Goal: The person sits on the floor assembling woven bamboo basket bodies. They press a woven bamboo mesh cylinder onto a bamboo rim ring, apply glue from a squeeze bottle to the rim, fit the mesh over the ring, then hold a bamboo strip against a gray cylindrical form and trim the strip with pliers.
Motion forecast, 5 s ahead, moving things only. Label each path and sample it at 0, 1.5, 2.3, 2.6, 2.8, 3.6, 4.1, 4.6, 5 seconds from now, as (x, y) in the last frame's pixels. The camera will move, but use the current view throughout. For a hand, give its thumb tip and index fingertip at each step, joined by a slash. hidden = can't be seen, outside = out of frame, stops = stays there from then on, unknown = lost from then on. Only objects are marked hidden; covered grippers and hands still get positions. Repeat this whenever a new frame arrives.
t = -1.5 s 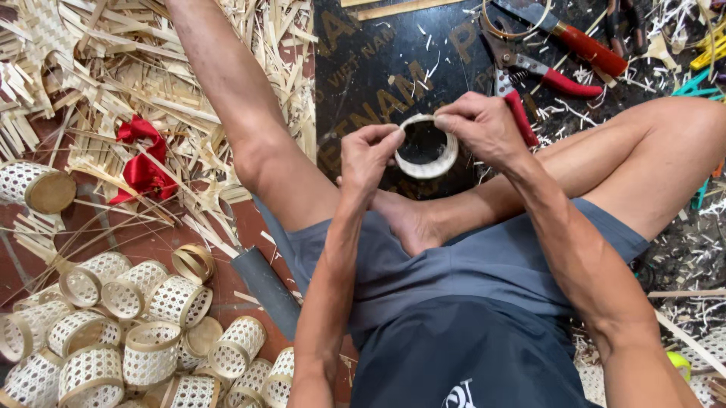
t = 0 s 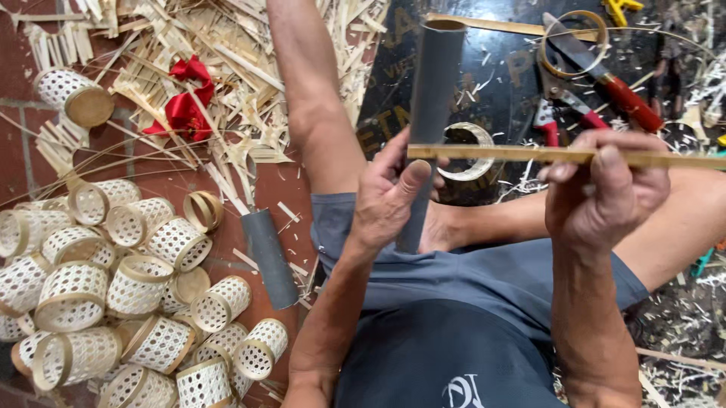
long gray pipe: (429, 130) (484, 266) (485, 132) (473, 187) (498, 257) (504, 179) (544, 230) (540, 252) (294, 252)
bamboo strip: (561, 156) (495, 237) (480, 184) (503, 229) (489, 276) (490, 154) (460, 200) (379, 192) (322, 186)
left hand: (413, 169)/(419, 132) (435, 260)/(479, 289) (458, 141)/(445, 97) (422, 191)/(449, 174) (447, 243)/(491, 262) (464, 173)/(485, 129) (445, 204)/(454, 166) (400, 204)/(400, 163) (252, 230)/(251, 210)
right hand: (605, 159)/(600, 157) (515, 176)/(464, 170) (496, 228)/(520, 213) (596, 267)/(576, 259) (574, 234)/(547, 235) (480, 167)/(529, 115) (481, 211)/(478, 165) (403, 203)/(423, 156) (318, 235)/(318, 222)

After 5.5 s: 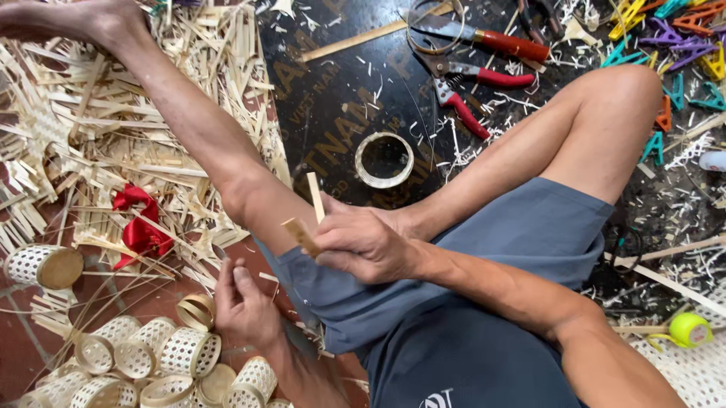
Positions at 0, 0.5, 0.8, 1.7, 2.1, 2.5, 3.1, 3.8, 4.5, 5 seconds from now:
bamboo strip: (309, 221) (313, 222) (333, 208) (410, 258) (411, 260) (429, 279) (452, 291) (485, 293) (510, 198) (304, 34)
red-handled knife: (485, 39) (452, 17) (447, 2) (490, 260) (487, 266) (489, 290) (474, 280) (500, 277) (464, 259) (530, 71)
left hand: (250, 269)/(236, 257) (317, 232)/(304, 214) (338, 224)/(327, 201) (404, 271)/(401, 243) (407, 274)/(405, 251) (419, 287)/(418, 266) (410, 279)/(405, 260) (393, 256)/(394, 239) (417, 231)/(430, 174) (302, 24)/(304, 28)
right hand: (318, 267)/(311, 256) (333, 222)/(297, 191) (354, 236)/(308, 200) (494, 277)/(444, 245) (490, 285)/(441, 252) (502, 305)/(452, 268) (498, 309)/(447, 259) (486, 285)/(440, 246) (435, 218)/(400, 196) outside

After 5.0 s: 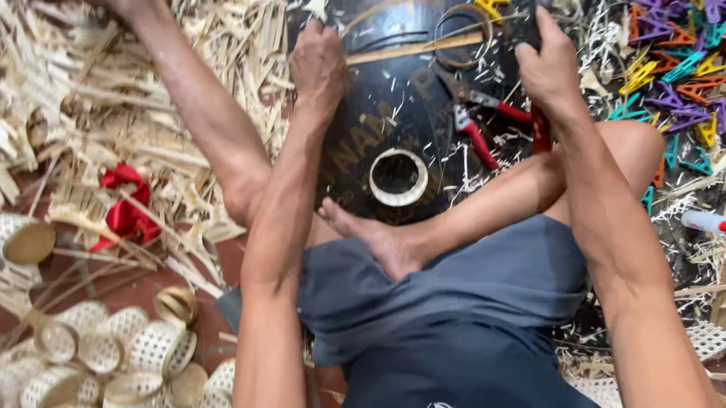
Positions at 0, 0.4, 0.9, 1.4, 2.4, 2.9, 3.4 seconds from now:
bamboo strip: (331, 43) (332, 38) (415, 154) (391, 173) (348, 190) (348, 203) (358, 220)
red-handled knife: (540, 113) (555, 83) (585, 20) (585, 20) (585, 20) hidden hidden
dark-handled pliers: hidden hidden hidden hidden (510, 131) (438, 214) (438, 238)
left hand: (332, 33)/(332, 37) (329, 37)/(323, 38) (360, 170)/(363, 159) (378, 193)/(383, 180) (383, 190)/(387, 179) (397, 209)/(397, 198) (396, 235)/(392, 230)

